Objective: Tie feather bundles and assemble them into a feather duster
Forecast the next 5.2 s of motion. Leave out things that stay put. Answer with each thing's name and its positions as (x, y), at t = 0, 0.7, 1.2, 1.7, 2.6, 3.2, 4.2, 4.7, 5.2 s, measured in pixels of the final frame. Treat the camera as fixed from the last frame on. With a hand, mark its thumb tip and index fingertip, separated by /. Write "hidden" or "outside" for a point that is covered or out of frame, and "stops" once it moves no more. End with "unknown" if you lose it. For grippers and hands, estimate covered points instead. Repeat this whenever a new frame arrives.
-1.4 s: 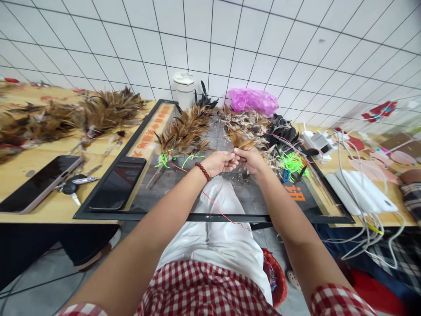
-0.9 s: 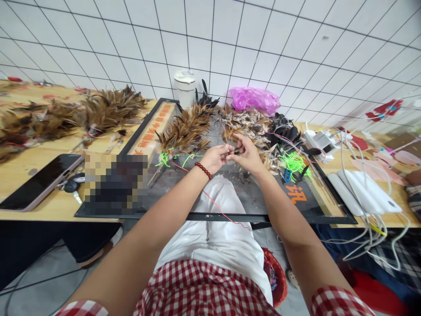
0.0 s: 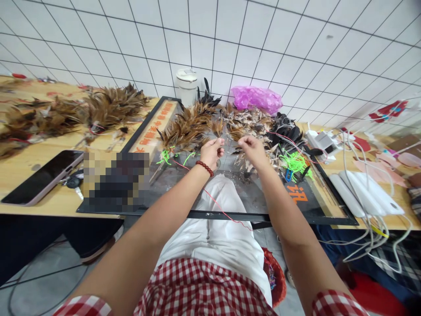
small brown and black feather bundle: (218, 129) (218, 130) (228, 135) (214, 127) (216, 129) (229, 137) (222, 131) (230, 134) (235, 138)
slender dark feather: hidden hidden hidden (228, 151) (237, 138) (243, 143) (228, 129) hidden hidden
left hand: (223, 138)/(223, 141) (223, 138)/(224, 141) (226, 146)/(228, 148) (217, 138)/(219, 140) (221, 139)/(222, 142) (231, 147)/(230, 152) (223, 143)/(225, 146) (228, 146)/(227, 151) (233, 151)/(233, 155)
right hand: (239, 142)/(236, 143) (240, 140)/(241, 139) (234, 150)/(232, 149) (236, 154)/(234, 153) (241, 143)/(239, 146) (236, 141)/(237, 144) (230, 173)/(229, 173) (239, 149)/(237, 151) (234, 150)/(234, 151)

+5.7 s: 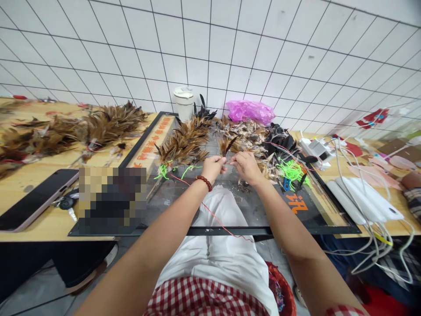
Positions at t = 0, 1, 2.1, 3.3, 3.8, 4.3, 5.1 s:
small brown and black feather bundle: (226, 147) (233, 150) (204, 136) (235, 148) (216, 143) (221, 143) (221, 144)
left hand: (227, 159)/(228, 162) (236, 164)/(237, 169) (209, 144)/(212, 148) (235, 162)/(235, 166) (222, 150)/(222, 155) (223, 156)/(225, 159) (225, 154)/(225, 158)
right hand: (232, 162)/(231, 164) (230, 160)/(237, 166) (223, 160)/(222, 160) (230, 157)/(233, 164) (241, 163)/(234, 163) (233, 161)/(231, 162) (250, 154)/(244, 154)

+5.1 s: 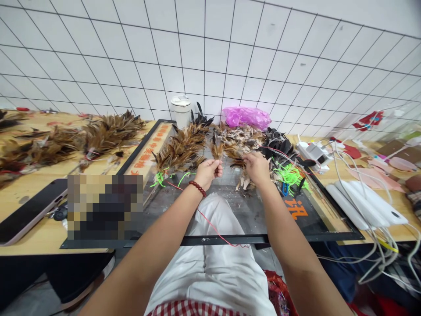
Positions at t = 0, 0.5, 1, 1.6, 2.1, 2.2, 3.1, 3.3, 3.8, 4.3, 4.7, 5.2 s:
small brown and black feather bundle: (216, 150) (215, 151) (213, 150) (206, 148) (205, 149) (206, 149) (222, 153) (221, 154) (219, 151) (205, 147) (211, 147) (219, 154)
broad black feather: hidden hidden hidden (218, 171) (218, 171) (218, 171) hidden hidden hidden (220, 169) (230, 158) (233, 160)
left hand: (221, 161)/(221, 164) (220, 160)/(220, 163) (219, 159)/(219, 163) (211, 157)/(212, 160) (212, 157)/(213, 160) (214, 157)/(215, 160) (225, 163)/(225, 166) (224, 165)/(225, 167) (224, 161)/(224, 164) (213, 154)/(213, 158) (218, 157)/(218, 161) (225, 163)/(224, 168)
right hand: (246, 160)/(241, 160) (244, 153)/(240, 155) (245, 152)/(243, 156) (221, 176)/(228, 178) (231, 162)/(235, 166) (234, 158)/(237, 164) (230, 160)/(235, 165) (229, 161)/(234, 165) (231, 161)/(231, 162) (224, 172)/(226, 174) (229, 163)/(235, 168) (229, 160)/(235, 165)

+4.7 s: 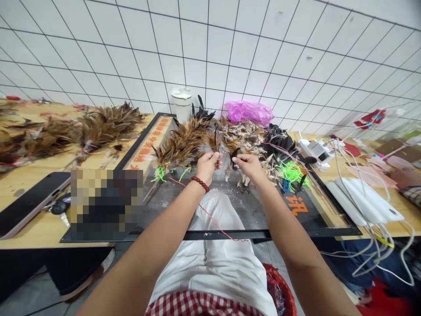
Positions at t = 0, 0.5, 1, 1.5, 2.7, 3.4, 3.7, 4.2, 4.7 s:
small brown and black feather bundle: (213, 142) (222, 149) (216, 143) (214, 143) (224, 147) (212, 143) (210, 143) (222, 145) (233, 152)
broad black feather: (235, 154) (238, 155) (219, 140) hidden hidden hidden hidden hidden hidden
left hand: (220, 153)/(220, 156) (228, 159)/(226, 164) (221, 156)/(222, 159) (220, 153)/(220, 158) (226, 160)/(227, 164) (217, 154)/(219, 158) (216, 155)/(217, 158) (221, 159)/(224, 162) (231, 168)/(231, 172)
right hand: (232, 159)/(238, 164) (232, 157)/(237, 161) (235, 160)/(231, 158) (235, 160)/(232, 160) (236, 160)/(232, 160) (232, 164)/(230, 163) (226, 181)/(221, 184) (231, 163)/(227, 157) (235, 160)/(231, 154)

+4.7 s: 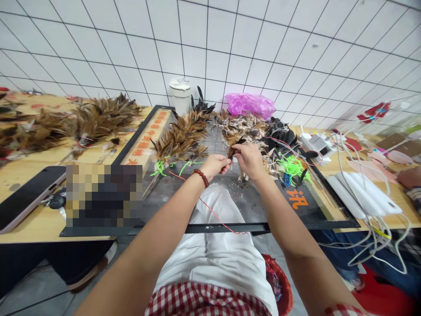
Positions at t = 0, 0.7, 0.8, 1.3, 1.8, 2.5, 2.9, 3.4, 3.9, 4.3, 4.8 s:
small brown and black feather bundle: (234, 144) (217, 135) (217, 136) (225, 139) (233, 145) (232, 144) (232, 144) (239, 144) (222, 139) (215, 137) (216, 138)
left hand: (231, 161)/(232, 165) (225, 148)/(223, 151) (224, 148)/(223, 150) (224, 153)/(225, 157) (227, 160)/(228, 164) (227, 158)/(228, 163) (227, 160)/(228, 163) (238, 161)/(238, 165) (227, 149)/(227, 155) (221, 148)/(222, 153) (220, 150)/(223, 154)
right hand: (236, 153)/(232, 147) (224, 160)/(222, 152) (225, 157)/(222, 152) (233, 159)/(231, 159) (232, 157)/(231, 157) (230, 162)/(231, 163) (242, 151)/(239, 152) (234, 154)/(237, 160) (246, 165)/(240, 164) (234, 157)/(234, 158) (232, 156)/(232, 157)

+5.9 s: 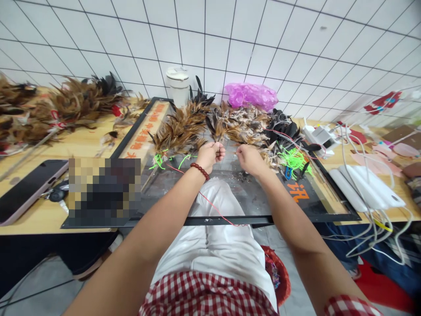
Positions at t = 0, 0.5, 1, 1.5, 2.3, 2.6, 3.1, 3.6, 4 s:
small brown and black feather bundle: (215, 129) (227, 136) (227, 135) (237, 137) (221, 129) (222, 130) (236, 140) (232, 137) (229, 134)
left hand: (221, 143)/(222, 147) (229, 149)/(231, 152) (230, 151)/(228, 156) (237, 156)/(236, 161) (226, 143)/(226, 148) (226, 144)/(227, 149) (233, 155)/(233, 161) (228, 151)/(229, 156) (225, 148)/(227, 152)
right hand: (237, 154)/(235, 155) (231, 147)/(232, 150) (229, 149)/(231, 152) (233, 151)/(237, 158) (251, 165)/(243, 162) (246, 161)/(244, 163) (235, 155)/(234, 155) stops

